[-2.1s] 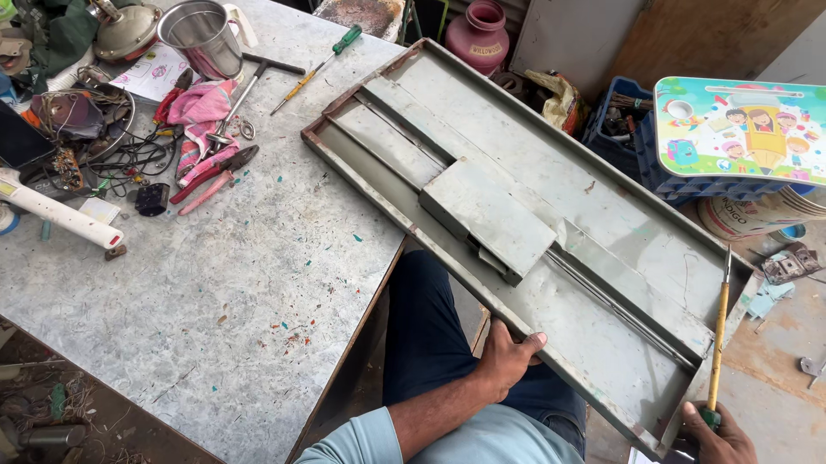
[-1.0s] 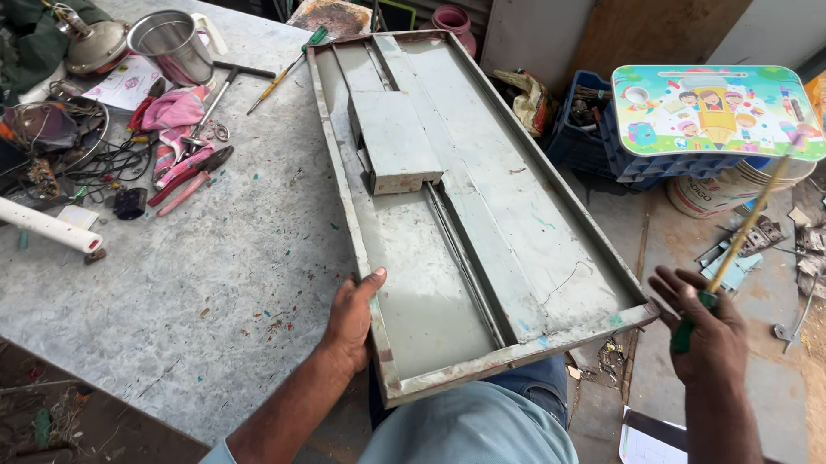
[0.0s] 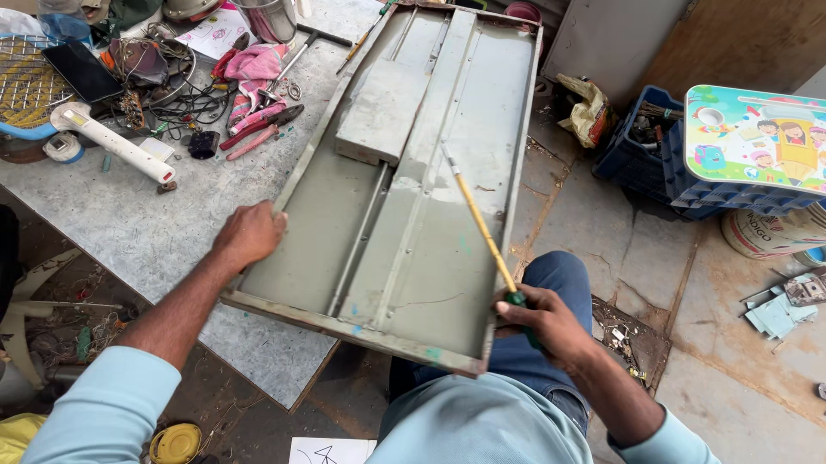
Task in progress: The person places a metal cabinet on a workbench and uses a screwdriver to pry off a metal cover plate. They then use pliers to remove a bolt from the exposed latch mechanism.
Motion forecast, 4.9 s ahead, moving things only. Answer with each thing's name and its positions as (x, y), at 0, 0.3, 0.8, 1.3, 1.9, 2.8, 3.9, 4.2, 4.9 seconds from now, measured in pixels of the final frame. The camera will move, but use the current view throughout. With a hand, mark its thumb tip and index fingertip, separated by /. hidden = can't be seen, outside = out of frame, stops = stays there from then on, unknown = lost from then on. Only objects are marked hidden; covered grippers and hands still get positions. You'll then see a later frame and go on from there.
grey-green metal cabinet door: (409, 174) (351, 192) (343, 220) stops
long yellow screwdriver with green handle: (490, 245) (341, 283) (341, 330) (415, 214) (411, 227) (414, 213) (423, 206) stops
rectangular grey-green metal cover plate: (382, 111) (330, 123) (320, 154) stops
left hand: (284, 217)/(272, 210) (211, 215)/(195, 216) (200, 254)/(182, 255) (352, 209)/(307, 159) (369, 209)/(316, 169) (369, 205)/(314, 173) (342, 208)/(328, 171) (344, 209)/(335, 175) (333, 204)/(325, 175)
right hand: (502, 306)/(491, 306) (374, 339)/(370, 341) (399, 370)/(403, 369) (448, 251)/(454, 238) (450, 252)/(443, 244) (455, 238)/(448, 223) (469, 215)/(460, 219) (466, 220)/(465, 215) (470, 220)/(470, 209)

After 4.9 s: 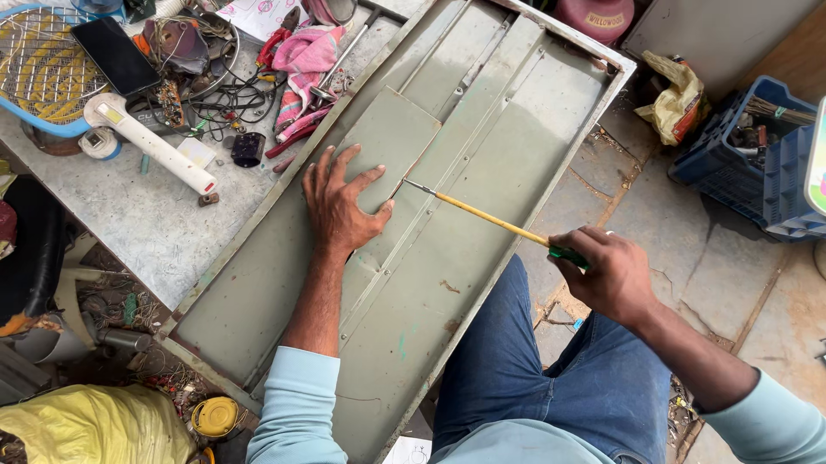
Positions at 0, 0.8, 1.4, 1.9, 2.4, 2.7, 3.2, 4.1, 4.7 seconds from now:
long yellow screwdriver with green handle: (501, 224) (504, 223) (506, 217) (509, 213) (519, 213) (518, 210) (517, 212) (485, 207) (485, 207)
left hand: (386, 205)/(381, 172) (391, 206)/(355, 149) (391, 204)/(353, 155) (393, 206)/(354, 155) (392, 206)/(351, 155) (393, 205)/(351, 155) (392, 205)/(347, 155) stops
right hand: (553, 258)/(554, 243) (552, 255)/(570, 254) (552, 245)/(569, 238) (548, 230)/(551, 226) (539, 222)/(541, 218) (519, 215)/(527, 213) (517, 219)/(518, 213) (407, 185)/(408, 183) (332, 115)/(328, 84)

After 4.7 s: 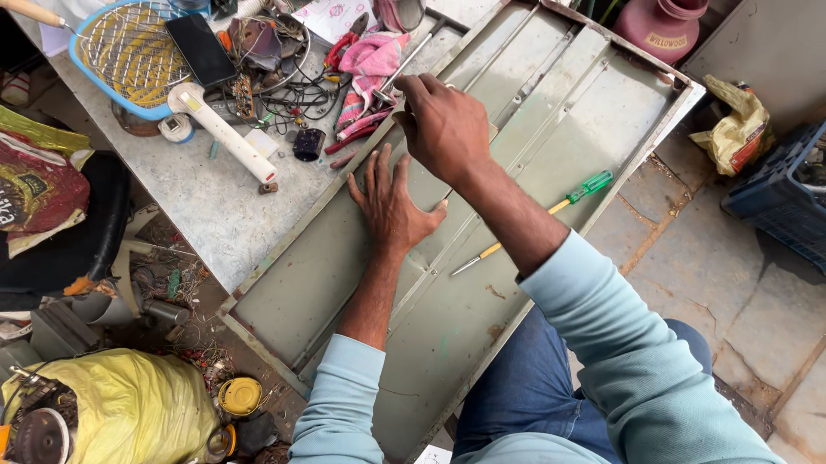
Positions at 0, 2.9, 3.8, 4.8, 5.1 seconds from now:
grey-green metal cabinet door: (445, 238) (445, 238) (445, 238) (429, 261) (429, 262)
long yellow screwdriver with green handle: (536, 222) (536, 222) (536, 222) (512, 267) (512, 271)
rectangular grey-green metal cover plate: (421, 180) (777, 395) hidden hidden hidden
left hand: (443, 206)/(406, 154) (470, 235)/(461, 210) (428, 227)/(407, 204) (396, 274)/(390, 270) (397, 277)/(387, 269)
right hand: (405, 118)/(405, 90) (764, 380)/(763, 381) (614, 311)/(614, 286) (552, 248)/(551, 226) (557, 258)/(556, 239)

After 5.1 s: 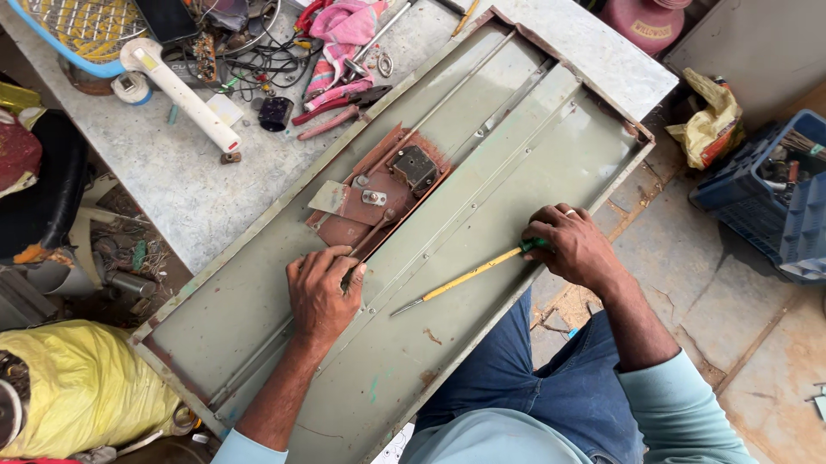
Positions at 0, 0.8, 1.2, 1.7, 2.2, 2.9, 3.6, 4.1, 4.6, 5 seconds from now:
grey-green metal cabinet door: (398, 255) (443, 283) stops
long yellow screwdriver with green handle: (481, 268) outside outside outside outside outside outside outside outside (687, 160)
left hand: (364, 268)/(355, 259) (674, 426)/(666, 376) outside outside outside outside/(805, 450) outside/(815, 461) outside/(782, 432) (533, 182)/(512, 184) (466, 130)/(465, 121)
right hand: (525, 258)/(527, 240) outside outside outside outside outside outside outside (738, 249)/(727, 260) (766, 217)/(794, 194)

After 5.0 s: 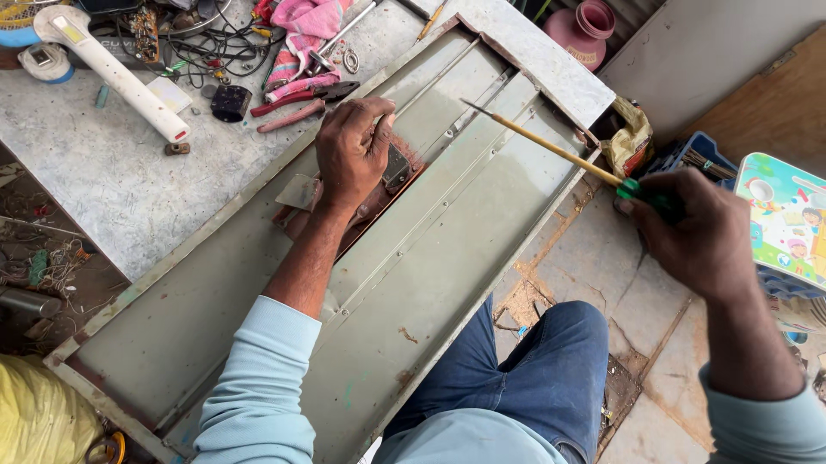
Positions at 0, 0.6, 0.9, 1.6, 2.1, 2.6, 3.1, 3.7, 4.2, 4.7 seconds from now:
long yellow screwdriver with green handle: (574, 160) (491, 102) (437, 97) (432, 114) (431, 115) (430, 115) (431, 115) (429, 125) (418, 141) (418, 124)
left hand: (388, 114)/(387, 105) (399, 121)/(400, 101) (426, 139)/(426, 112) (420, 150)/(425, 131) (417, 148)/(424, 130) (426, 143)/(430, 126) (428, 147)/(429, 131) (436, 154)/(418, 144) (436, 163)/(411, 146) (438, 150)/(414, 135)
right hand: (630, 204)/(648, 186) (532, 70)/(540, 32) (463, 64)/(473, 14) (433, 94)/(453, 22) (446, 92)/(462, 23) (439, 80)/(456, 33) (448, 49)/(462, 51) (530, 7)/(490, 86) (533, 37)/(484, 99) (426, 87)/(430, 75)

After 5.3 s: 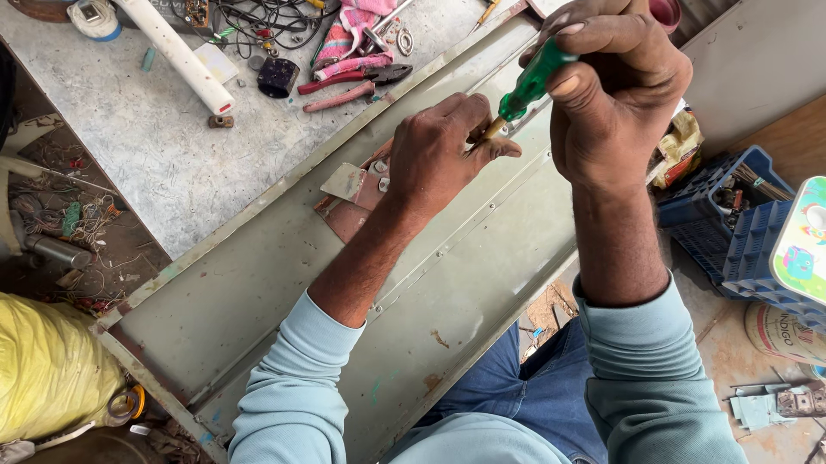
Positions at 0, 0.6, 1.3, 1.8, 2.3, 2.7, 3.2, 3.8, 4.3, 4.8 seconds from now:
long yellow screwdriver with green handle: (498, 124) (515, 122) (522, 113) (518, 112) (493, 100) (440, 94) (401, 91) (359, 67) (433, 56) (460, 69)
left hand: (517, 146)/(486, 125) (495, 140)/(495, 132) (516, 146)/(493, 123) (509, 146)/(490, 126) (494, 136)/(465, 120) (468, 94)/(426, 98) (451, 80)/(411, 90) (398, 51)/(364, 58) (459, 84)/(426, 51) (473, 98)/(456, 59)
right hand: (569, 86)/(572, 41) (522, 106)/(567, 48) (504, 116)/(532, 70) (492, 127)/(521, 94) (509, 123)/(513, 100) (458, 171)/(456, 148) (419, 152)/(427, 137) (434, 61)/(435, 63) (493, 72)/outside (474, 33)/outside

